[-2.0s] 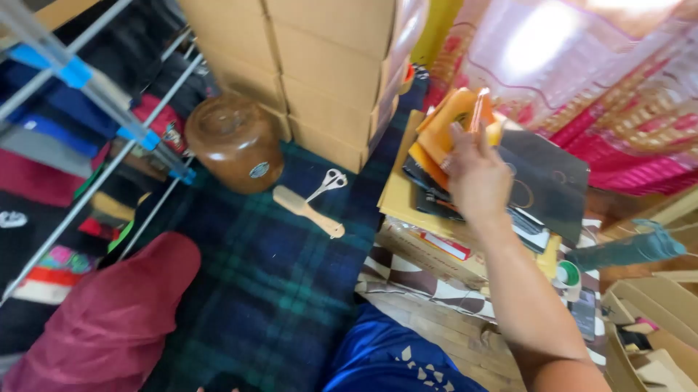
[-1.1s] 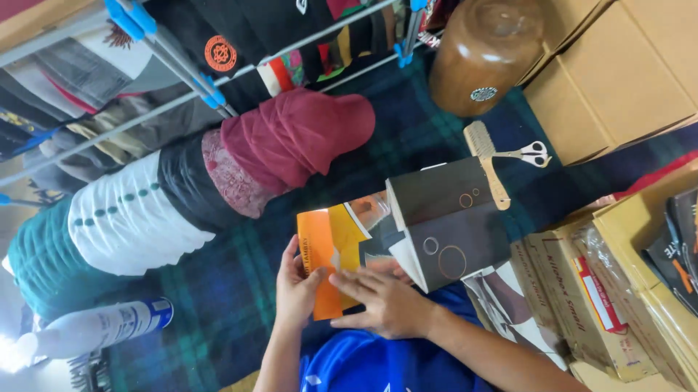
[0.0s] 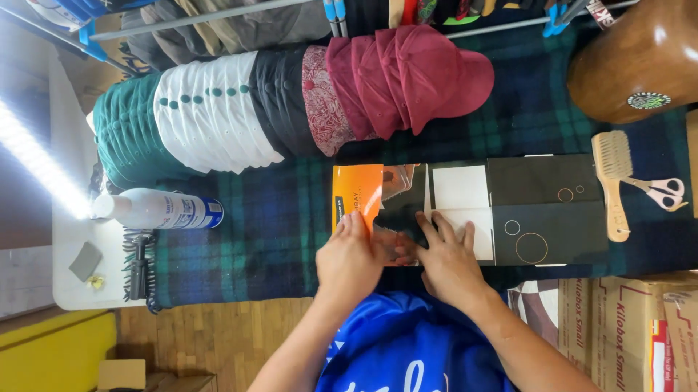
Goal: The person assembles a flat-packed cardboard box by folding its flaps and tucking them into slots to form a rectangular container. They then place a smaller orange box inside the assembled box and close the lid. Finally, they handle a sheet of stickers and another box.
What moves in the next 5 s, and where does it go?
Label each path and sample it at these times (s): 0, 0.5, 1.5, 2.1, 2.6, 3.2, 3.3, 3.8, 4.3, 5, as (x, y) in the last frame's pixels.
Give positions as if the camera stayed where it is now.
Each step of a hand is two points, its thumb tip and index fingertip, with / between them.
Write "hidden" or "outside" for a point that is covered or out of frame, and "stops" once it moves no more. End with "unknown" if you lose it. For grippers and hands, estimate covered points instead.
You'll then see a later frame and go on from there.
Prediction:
orange and black flat-packed cardboard box: (458, 213) (458, 215) (450, 212) (451, 210) (442, 210) (448, 200) stops
wooden brush: (612, 183) (612, 183) (612, 183) (612, 183) (612, 183) (612, 183) (612, 183) (612, 183) (612, 183) (552, 162)
left hand: (378, 240)/(358, 212) (363, 261)/(319, 222) (364, 261)/(336, 237) (310, 256)/(317, 254) (309, 251)/(296, 235) (359, 257)/(361, 235) (363, 261)/(360, 235) (365, 252)/(343, 195) (365, 252)/(354, 197) (387, 245)/(373, 210)
right hand: (431, 274)/(411, 252) (378, 216)/(380, 195) (356, 153)/(353, 176) (311, 179)/(320, 186) (314, 205)/(297, 194) (339, 198)/(352, 182) (346, 197)/(359, 184) (354, 220)/(352, 185) (440, 168)/(446, 154) (559, 178)/(570, 172)

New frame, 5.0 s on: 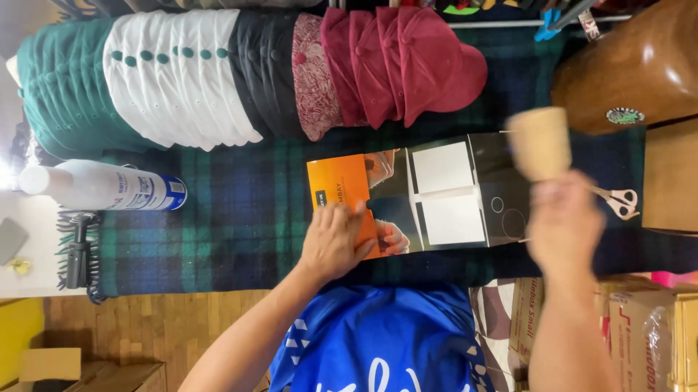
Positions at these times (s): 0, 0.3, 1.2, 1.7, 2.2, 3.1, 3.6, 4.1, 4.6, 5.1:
orange and black flat-packed cardboard box: (438, 196) (452, 190) (445, 195) (446, 196) (428, 199) (405, 200) stops
wooden brush: (548, 169) (383, 156) (397, 265) (520, 238) (550, 212) (609, 210) stops
left hand: (374, 240)/(362, 203) (365, 244)/(356, 240) (338, 248)/(347, 220) (364, 229)/(337, 208) (350, 226)/(324, 190) (319, 227)/(322, 179) (344, 220)/(319, 169) (340, 215)/(321, 168) (341, 210)/(327, 172) (328, 211)/(308, 170)
right hand: (552, 184)/(561, 179) (384, 168)/(403, 171) (408, 276)/(419, 281) (526, 255)/(530, 262) (558, 225)/(564, 240) (407, 194)/(428, 150) (402, 195)/(422, 154) (403, 197)/(423, 156) (404, 193)/(422, 154) (457, 181)/(481, 150)

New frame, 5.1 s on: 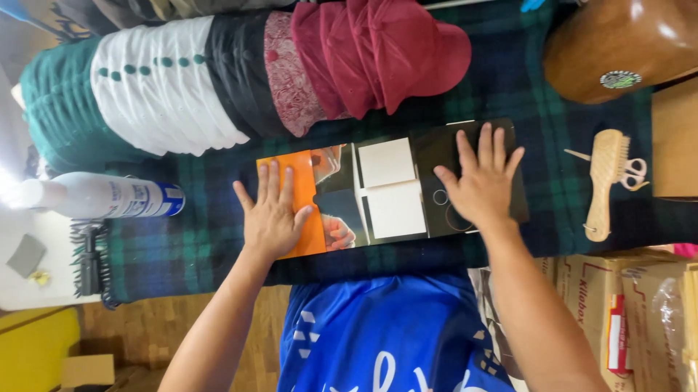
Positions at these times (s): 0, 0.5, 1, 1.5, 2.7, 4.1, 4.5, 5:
orange and black flat-packed cardboard box: (390, 189) (389, 190) (389, 192) (391, 190) (376, 192) (374, 201) (379, 208) (379, 206)
left hand: (312, 208)/(290, 169) (313, 207)/(291, 167) (295, 213)/(252, 163) (282, 205)/(256, 190) (274, 207)/(253, 177) (363, 243)/(368, 226) (397, 288)/(387, 234) (419, 309)/(429, 263)
right hand: (439, 167)/(461, 133) (435, 167)/(460, 135) (456, 213)/(485, 166) (445, 237)/(468, 170) (432, 238)/(457, 180) (456, 233)/(461, 182) (465, 204)/(452, 147) (456, 189)/(438, 150)

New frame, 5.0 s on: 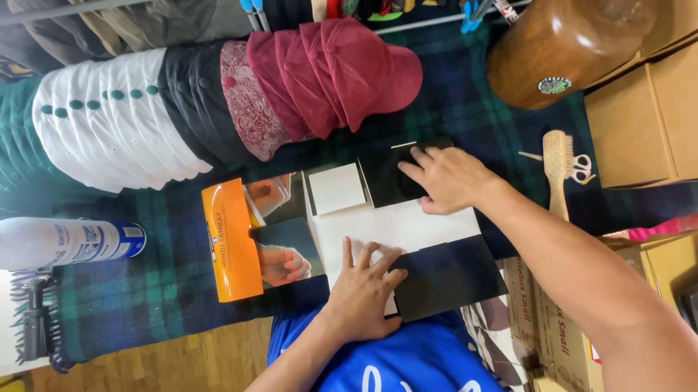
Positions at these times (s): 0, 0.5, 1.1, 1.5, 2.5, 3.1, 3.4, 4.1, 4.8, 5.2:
orange and black flat-packed cardboard box: (349, 223) (341, 225) (340, 226) (342, 229) (332, 105) (326, 122) (344, 187) (347, 210) (375, 215) (377, 208)
left hand: (399, 323)/(405, 275) (407, 334)/(394, 276) (424, 337)/(394, 279) (237, 254)/(184, 234) (326, 205)/(322, 180) (287, 207)/(277, 177) (302, 292)/(287, 250) (341, 340)/(336, 287) (358, 288)/(375, 262) (364, 286)/(383, 268)
right hand: (422, 199)/(401, 163) (404, 166)/(402, 130) (370, 169)/(393, 110) (377, 161)/(397, 112) (386, 149)/(481, 114) (474, 166)/(457, 137) (520, 178)/(504, 183) (500, 165)/(485, 171) (416, 261)/(394, 224) (422, 236)/(437, 196)

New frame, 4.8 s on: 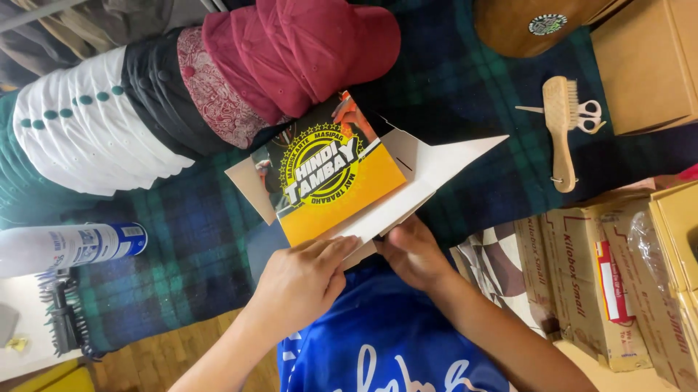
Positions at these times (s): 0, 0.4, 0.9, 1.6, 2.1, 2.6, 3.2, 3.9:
orange and black flat-packed cardboard box: (349, 191) (350, 184) (350, 194) (413, 188) (363, 202) (358, 213) (369, 211) (380, 206)
left hand: (336, 266)/(353, 239) (338, 264)/(357, 244) (316, 277)/(324, 280) (347, 250)/(341, 154) (278, 295)/(267, 292) (200, 294)/(144, 317) (382, 156)/(371, 113) (381, 159)/(401, 88)
right hand: (393, 234)/(374, 198) (400, 207)/(420, 164) (447, 211)/(457, 183) (518, 178)/(523, 163) (488, 133)/(487, 120) (468, 167)/(480, 148) (446, 189)/(488, 148) (522, 133)/(531, 121)

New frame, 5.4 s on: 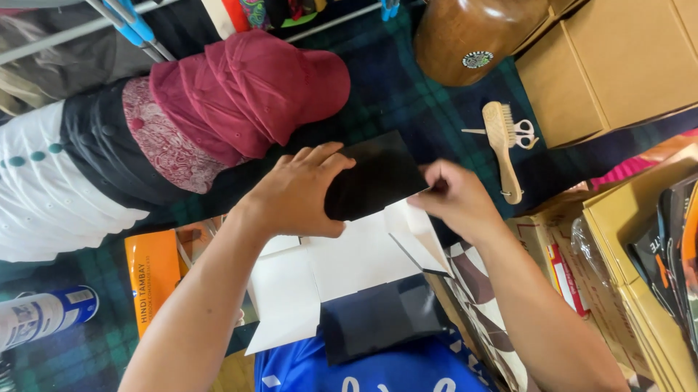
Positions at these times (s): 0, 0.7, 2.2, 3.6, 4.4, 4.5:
orange and black flat-packed cardboard box: (333, 253) (332, 265) (277, 231) (290, 245) (271, 227) (272, 225)
left hand: (341, 232)/(351, 169) (370, 241)/(354, 168) (359, 316)/(322, 263) (352, 346)/(359, 354) (262, 242)/(252, 256) (259, 234)/(251, 246)
right hand: (414, 202)/(428, 190) (430, 323)/(410, 310) (367, 205)/(338, 155) (404, 215)/(342, 194) (388, 232)/(365, 190) (391, 233)/(364, 206)

